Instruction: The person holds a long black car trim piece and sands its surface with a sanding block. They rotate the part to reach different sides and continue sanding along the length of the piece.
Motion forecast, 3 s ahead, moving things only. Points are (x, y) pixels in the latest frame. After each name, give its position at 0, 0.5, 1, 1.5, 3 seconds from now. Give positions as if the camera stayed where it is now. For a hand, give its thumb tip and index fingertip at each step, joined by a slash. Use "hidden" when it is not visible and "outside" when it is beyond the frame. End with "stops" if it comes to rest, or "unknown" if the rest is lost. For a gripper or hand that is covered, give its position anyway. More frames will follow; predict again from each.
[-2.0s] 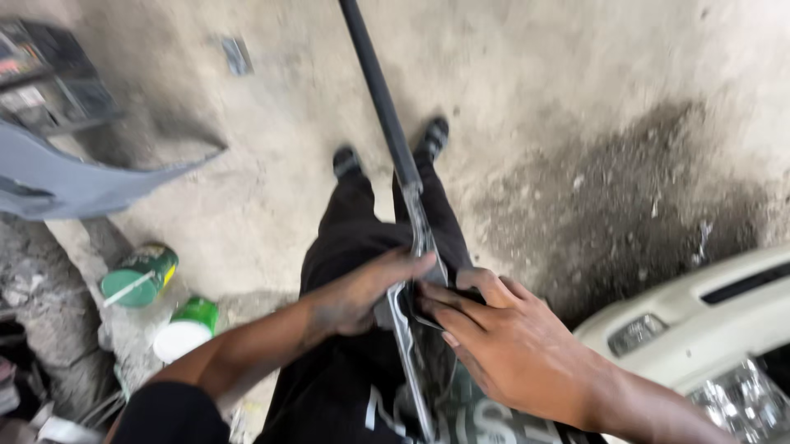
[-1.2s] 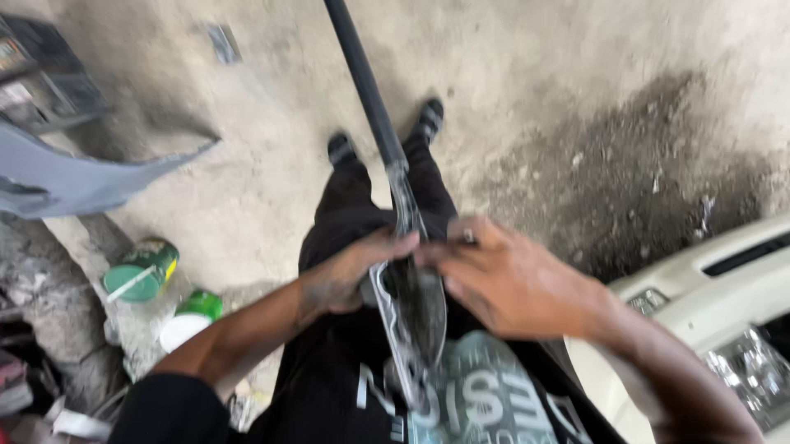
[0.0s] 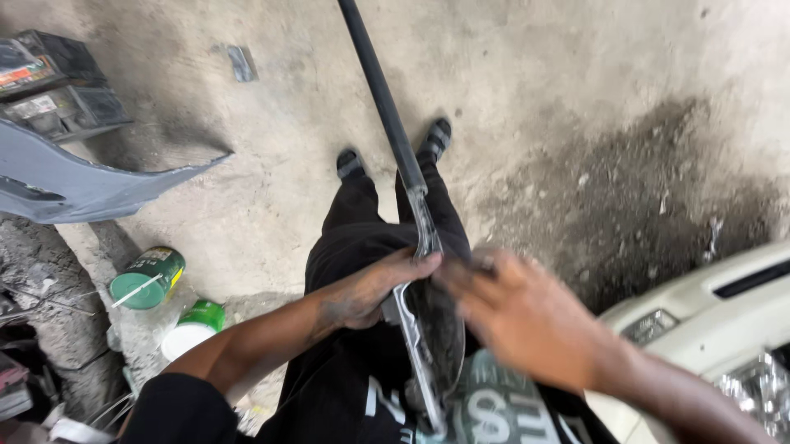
long black car trim piece: (411, 173) (413, 171) (416, 178) (416, 179) (427, 177)
gray folded sandpaper: (469, 268) (471, 273) (469, 258) (468, 281) (482, 280)
left hand: (437, 252)/(454, 260) (442, 252)/(462, 265) (441, 261)/(454, 262) (445, 257)/(461, 268) (454, 256)/(469, 266)
right hand: (478, 326)/(444, 287) (455, 326)/(435, 281) (458, 317)/(447, 278) (454, 324)/(438, 286) (471, 321)/(458, 295)

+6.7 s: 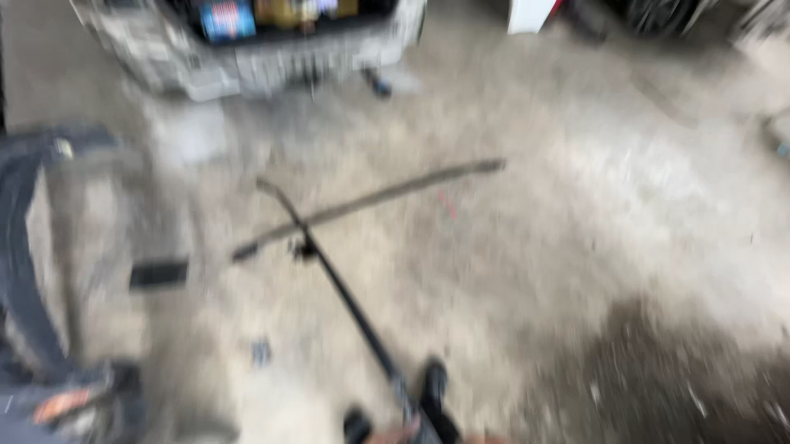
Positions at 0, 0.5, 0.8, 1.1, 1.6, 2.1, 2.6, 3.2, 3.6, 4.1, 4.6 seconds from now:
long black car trim piece: (383, 360) (385, 391) (393, 390) (388, 376) (385, 368) (377, 360) (374, 360) (378, 359) (379, 354) (357, 332) (346, 295)
gray folded sandpaper: hidden outside (452, 442) outside outside (444, 433) (438, 416) (442, 422) outside (516, 391) (519, 344)
left hand: (404, 403)/(421, 421) (417, 443)/outside outside (422, 436)/outside (413, 429)/outside (404, 424)/(436, 439) (397, 423)/(430, 437) (410, 426)/(441, 438) (415, 419)/outside outside outside/(412, 412)
right hand: (455, 432)/(439, 409) outside outside outside outside outside outside/(420, 440) outside/(418, 438) outside (533, 405)/(498, 354) (521, 344)/(487, 309)

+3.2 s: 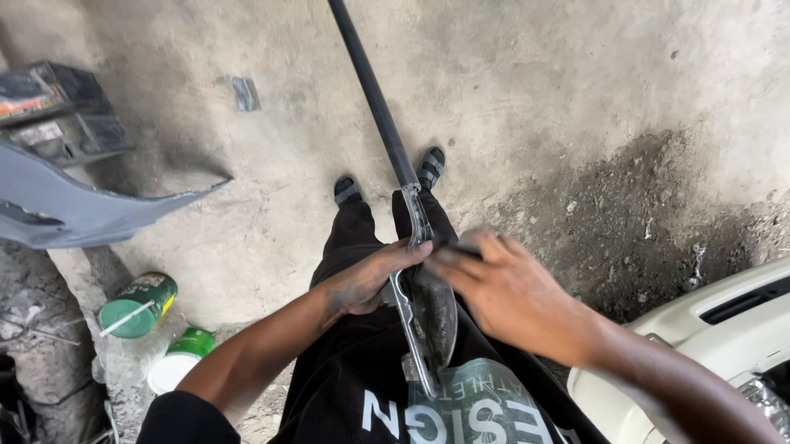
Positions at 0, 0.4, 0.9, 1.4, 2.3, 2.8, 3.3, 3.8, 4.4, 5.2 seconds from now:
long black car trim piece: (405, 171) (409, 169) (396, 151) (396, 113) (399, 95) (379, 80) (346, 100) (361, 86) (389, 33) outside
gray folded sandpaper: (459, 249) (468, 283) (552, 259) (560, 198) (561, 173) (479, 200) (418, 229) (434, 196) (461, 210) outside
left hand: (427, 243)/(447, 249) (434, 240)/(449, 260) (408, 281)/(441, 274) (408, 296)/(443, 251) (397, 253)/(444, 204) (389, 266)/(455, 217) (387, 328)/(409, 346) (365, 337)/(399, 331) (452, 345)/(459, 360) unknown
right hand: (467, 287)/(434, 256) (498, 303)/(455, 275) (563, 276)/(548, 218) (566, 202)/(542, 148) (602, 145)/(514, 131) (481, 221)/(468, 165) (417, 241)/(408, 239) (408, 250)/(400, 247) (444, 209)/(451, 218) outside

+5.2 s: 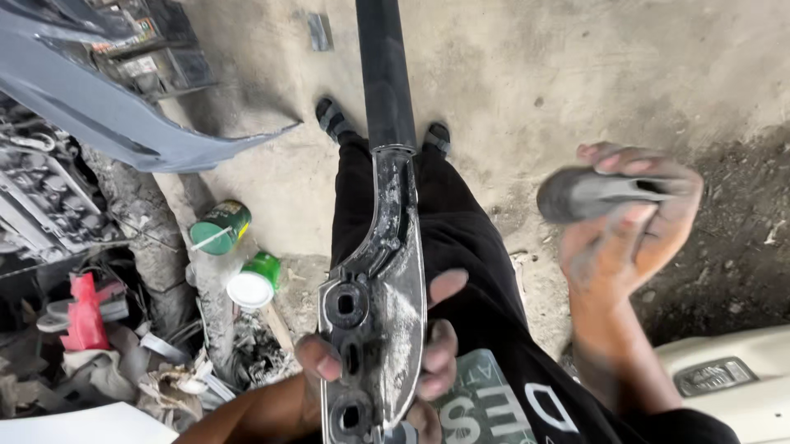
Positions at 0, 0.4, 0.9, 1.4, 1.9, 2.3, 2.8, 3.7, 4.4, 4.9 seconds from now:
long black car trim piece: (391, 123) (381, 114) (365, 83) (417, 95) (424, 109) (439, 77) (465, 7) hidden hidden outside
gray folded sandpaper: (597, 196) (633, 190) (570, 173) (553, 186) (595, 188) (610, 167) outside outside (689, 288) (772, 274)
left hand: (338, 370)/(448, 287) (326, 352)/(432, 282) (359, 329)/(446, 253) (418, 328)/(480, 311) (417, 334)/(478, 322) (409, 343)/(476, 329) (445, 371)/(534, 352) outside outside outside
right hand: (632, 200)/(620, 175) (714, 186)/(642, 147) (622, 196)/(575, 106) (535, 229)/(554, 104) (601, 164)/(566, 155) (664, 71)/(544, 138) outside/(754, 64) outside (786, 261)/(703, 257) (763, 239)/(706, 256)

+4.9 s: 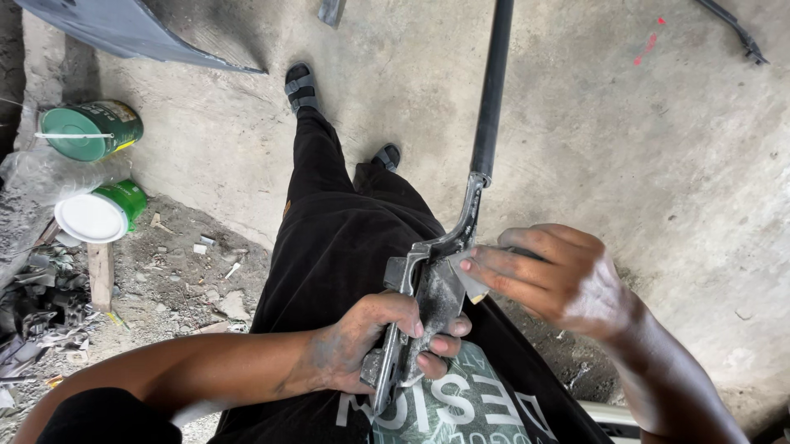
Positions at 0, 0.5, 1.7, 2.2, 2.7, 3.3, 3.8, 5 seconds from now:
long black car trim piece: (483, 159) (477, 165) (496, 128) (499, 138) (499, 139) (467, 139) (422, 114) (410, 70)
gray folded sandpaper: (474, 274) (469, 278) hidden hidden hidden (599, 357) (491, 264) (483, 188)
left hand: (418, 327)/(452, 330) (414, 332)/(449, 335) (384, 286)/(459, 272) (390, 290)/(460, 277) (391, 289)/(458, 278) (385, 270)/(432, 280) (340, 244)/(366, 235) (368, 201)/(396, 195)
right hand: (477, 265)/(461, 262) (483, 270)/(458, 266) outside unknown

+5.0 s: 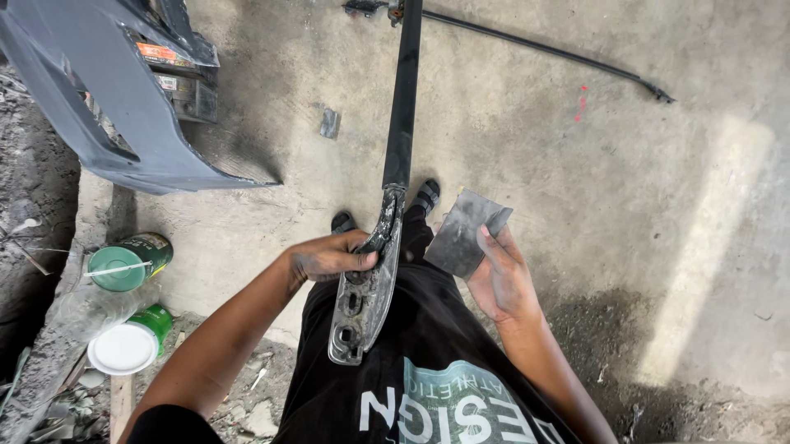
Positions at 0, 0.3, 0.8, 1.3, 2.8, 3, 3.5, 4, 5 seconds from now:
long black car trim piece: (397, 169) (399, 158) (401, 159) (437, 175) (476, 210) (477, 208) (482, 206) (483, 202) (487, 200)
gray folded sandpaper: (468, 233) (469, 230) (478, 240) (497, 227) (523, 261) (523, 255) (529, 256) (532, 250) (543, 264)
left hand: (389, 262)/(405, 257) (388, 245)/(402, 248) (405, 245)/(403, 241) (444, 252)/(446, 255) (485, 300)/(480, 279) (487, 299)/(485, 277) (491, 296)/(489, 274) (496, 295)/(497, 275) (497, 295)/(500, 267)
right hand: (485, 227)/(468, 202) (485, 230)/(472, 194) (477, 250)/(489, 208) (484, 239)/(496, 207) (495, 280)/(491, 244) (496, 278)/(493, 242) (505, 290)/(499, 253) (507, 267)/(503, 232) (519, 290)/(511, 245)

